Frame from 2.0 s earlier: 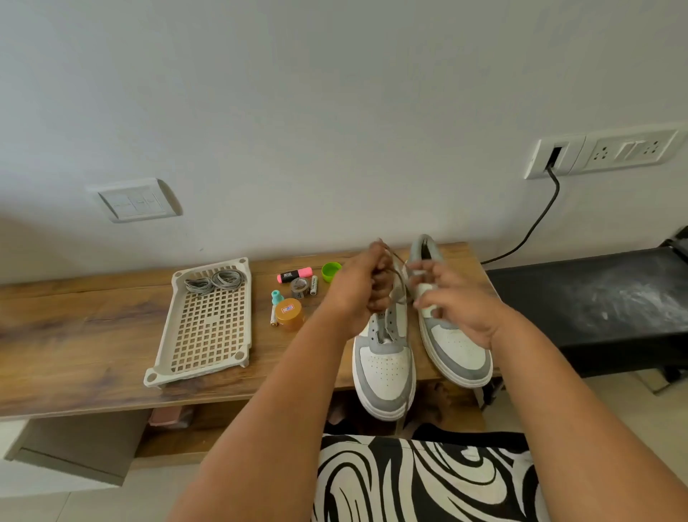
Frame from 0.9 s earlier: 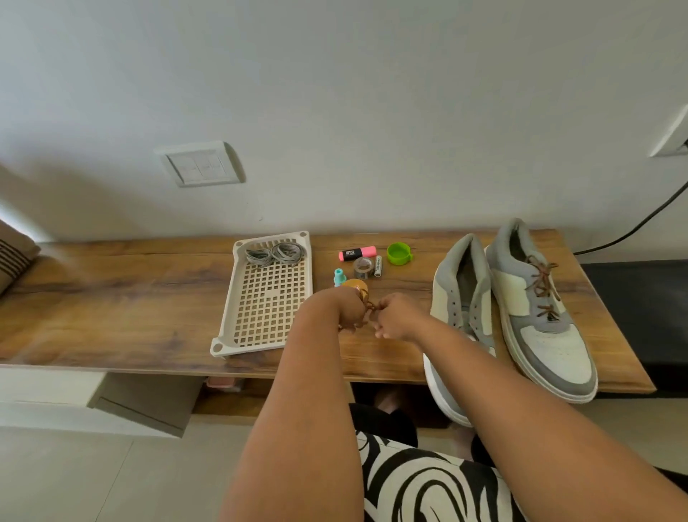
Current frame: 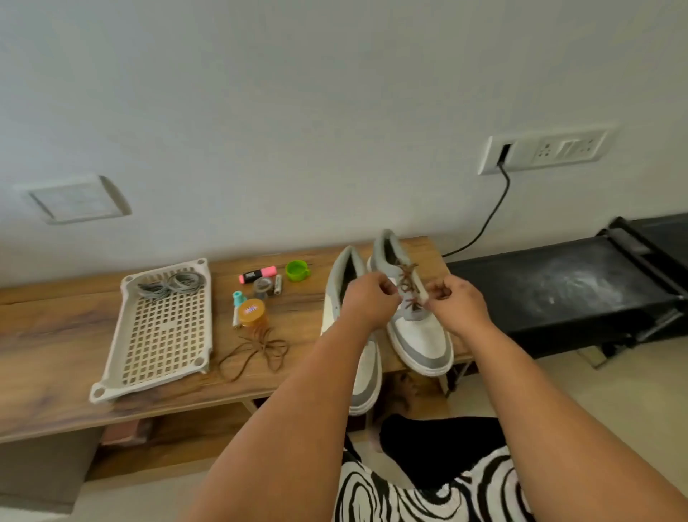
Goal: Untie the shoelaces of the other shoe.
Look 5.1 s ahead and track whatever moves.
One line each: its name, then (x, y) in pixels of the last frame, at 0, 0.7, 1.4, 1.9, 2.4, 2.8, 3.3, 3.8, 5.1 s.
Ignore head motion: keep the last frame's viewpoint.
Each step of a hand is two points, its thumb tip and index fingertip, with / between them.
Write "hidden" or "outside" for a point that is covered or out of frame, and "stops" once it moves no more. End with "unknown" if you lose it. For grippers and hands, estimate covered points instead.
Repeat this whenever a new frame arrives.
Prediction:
brown shoelace: (409, 287) (397, 289) (397, 285) (395, 282) (394, 290) (391, 286) (396, 292) (397, 292) (397, 298)
left hand: (397, 293)/(393, 295) (393, 297)/(388, 288) (386, 286)/(380, 296) (357, 257)/(376, 263) (350, 292)/(350, 310) (384, 277)/(375, 279) (378, 269)/(390, 275) (362, 258)/(361, 267) (395, 288)/(384, 294)
right hand: (421, 299)/(426, 289) (384, 346)/(411, 308) (382, 344)/(407, 316) (384, 344)/(407, 311) (384, 331)/(410, 317) (381, 278)/(395, 293) (406, 284)/(403, 289) (409, 285)/(404, 286) (390, 293)/(397, 284)

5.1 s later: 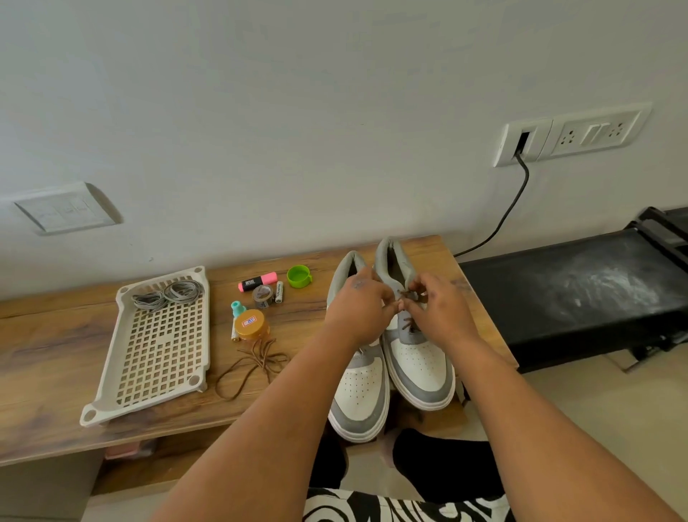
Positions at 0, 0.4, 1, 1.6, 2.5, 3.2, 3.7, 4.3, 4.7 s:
left hand: (404, 298)/(392, 304) (403, 332)/(378, 335) (408, 288)/(400, 302) (397, 293)/(403, 296) (412, 290)/(402, 287) (400, 284)/(395, 282) (392, 283)/(384, 279) (400, 288)/(394, 281) (410, 290)/(400, 276)
right hand: (398, 303)/(406, 293) (403, 304)/(409, 284) (397, 304)/(411, 306) (417, 284)/(413, 293) (411, 293)/(404, 287) (411, 291)/(408, 289) (403, 293)/(405, 289) (405, 300)/(407, 289) (412, 282)/(414, 280)

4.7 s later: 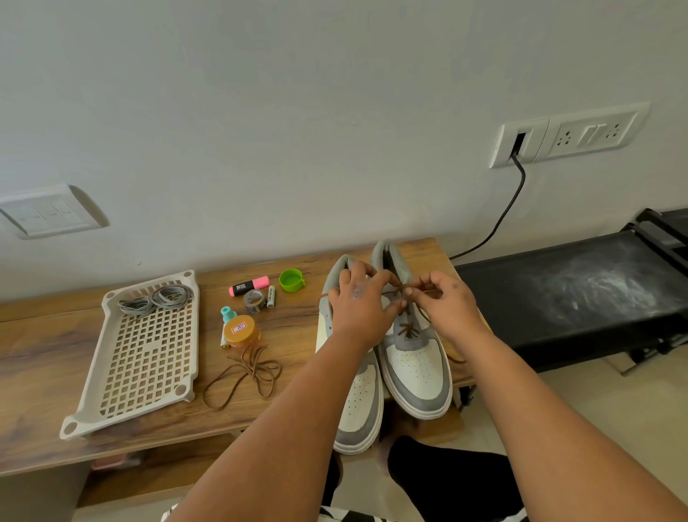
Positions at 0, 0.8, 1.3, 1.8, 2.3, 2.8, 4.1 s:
left hand: (404, 294)/(395, 280) (393, 274)/(401, 272) (370, 257)/(371, 253) (389, 293)/(397, 280) (395, 297)/(399, 284) (371, 306)/(389, 293) (394, 315)/(404, 290)
right hand: (407, 286)/(408, 284) (412, 277)/(411, 277) (446, 259)/(439, 256) (463, 250)/(453, 259) (413, 294)/(395, 273) (403, 303)/(393, 298) (425, 299)/(401, 282)

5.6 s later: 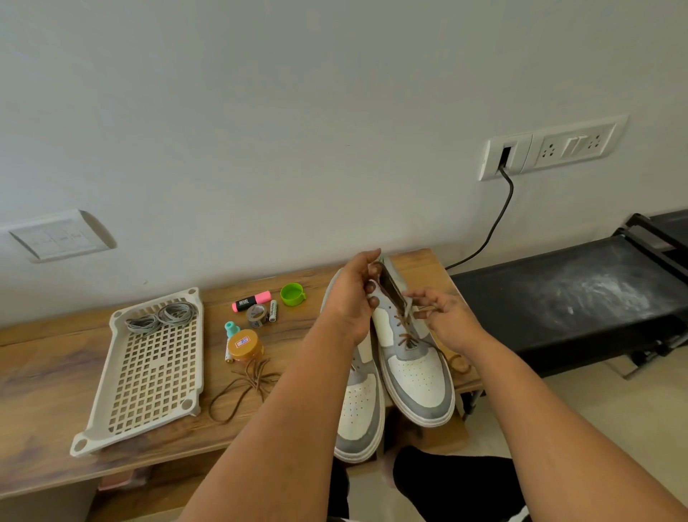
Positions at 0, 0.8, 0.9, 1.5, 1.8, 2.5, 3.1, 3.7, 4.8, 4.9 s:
brown shoelace: (405, 320) (409, 319) (407, 323) (410, 325) (411, 325) (411, 327) (412, 335) (410, 336) stops
left hand: (379, 252)/(377, 265) (380, 309)/(375, 303) (394, 309)/(387, 308) (402, 319)/(402, 326) (402, 313)/(401, 328) (408, 322)/(405, 335) (404, 360)/(406, 363) (394, 330)/(391, 338) (403, 309)/(391, 276) (386, 298)/(377, 278)
right hand: (429, 317)/(402, 296) (490, 264)/(469, 274) (510, 261)/(478, 269) (424, 317)/(391, 291) (425, 315)/(394, 288) (418, 308)/(396, 288) (424, 307)/(399, 288) (424, 306)/(399, 288) (412, 294)/(405, 291) (412, 306)/(419, 317)

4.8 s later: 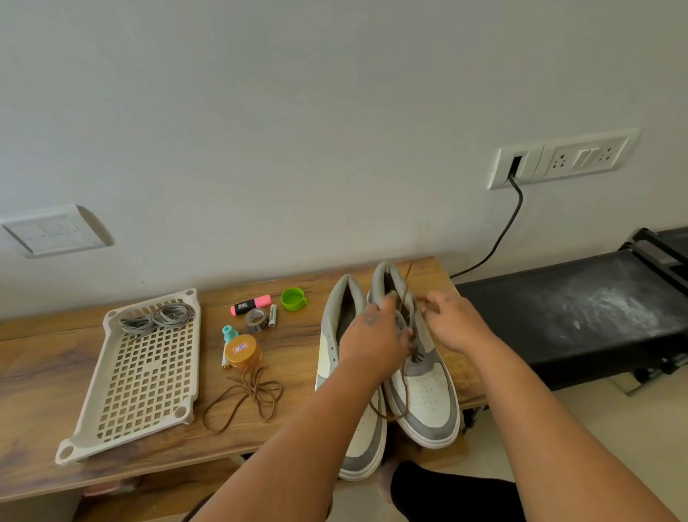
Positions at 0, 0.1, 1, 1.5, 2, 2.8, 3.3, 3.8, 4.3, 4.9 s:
left hand: (409, 319)/(397, 285) (392, 308)/(383, 287) (375, 332)/(395, 314) (384, 332)/(395, 314) (391, 342)/(397, 313) (390, 346)/(397, 315) (390, 346)/(398, 315) (392, 347)/(399, 315) (393, 347)/(398, 313) (386, 347)/(398, 315)
right hand: (418, 305)/(410, 300) (418, 316)/(424, 328) (423, 339)/(425, 343) (446, 366)/(441, 355) (418, 332)/(419, 327) (411, 328)/(417, 332) (412, 332)/(415, 332) (409, 331)/(414, 330) (408, 328)/(416, 334) (406, 326)/(415, 326)

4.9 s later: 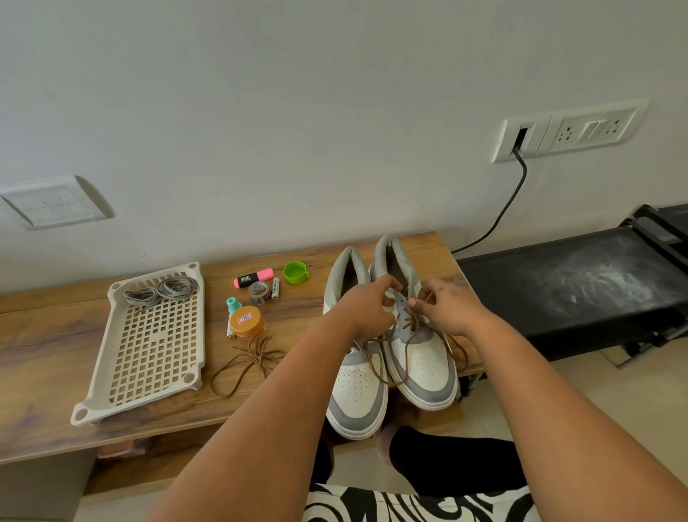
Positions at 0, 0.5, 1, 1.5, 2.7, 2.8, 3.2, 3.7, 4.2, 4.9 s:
left hand: (388, 316)/(400, 286) (395, 311)/(406, 286) (386, 316)/(391, 291) (383, 322)/(390, 290) (414, 313)/(399, 291) (406, 312)/(399, 290) (366, 303)/(398, 281) (374, 318)/(402, 284) (380, 370)/(396, 275) (397, 337)/(398, 276)
right hand: (408, 297)/(417, 297) (437, 302)/(433, 300) (422, 298)/(400, 295) (437, 305)/(425, 307) (416, 306)/(412, 310) (417, 305)/(412, 309) (419, 301)/(414, 306) (409, 299)/(403, 290) (415, 299)/(412, 300) (408, 292)/(404, 295)

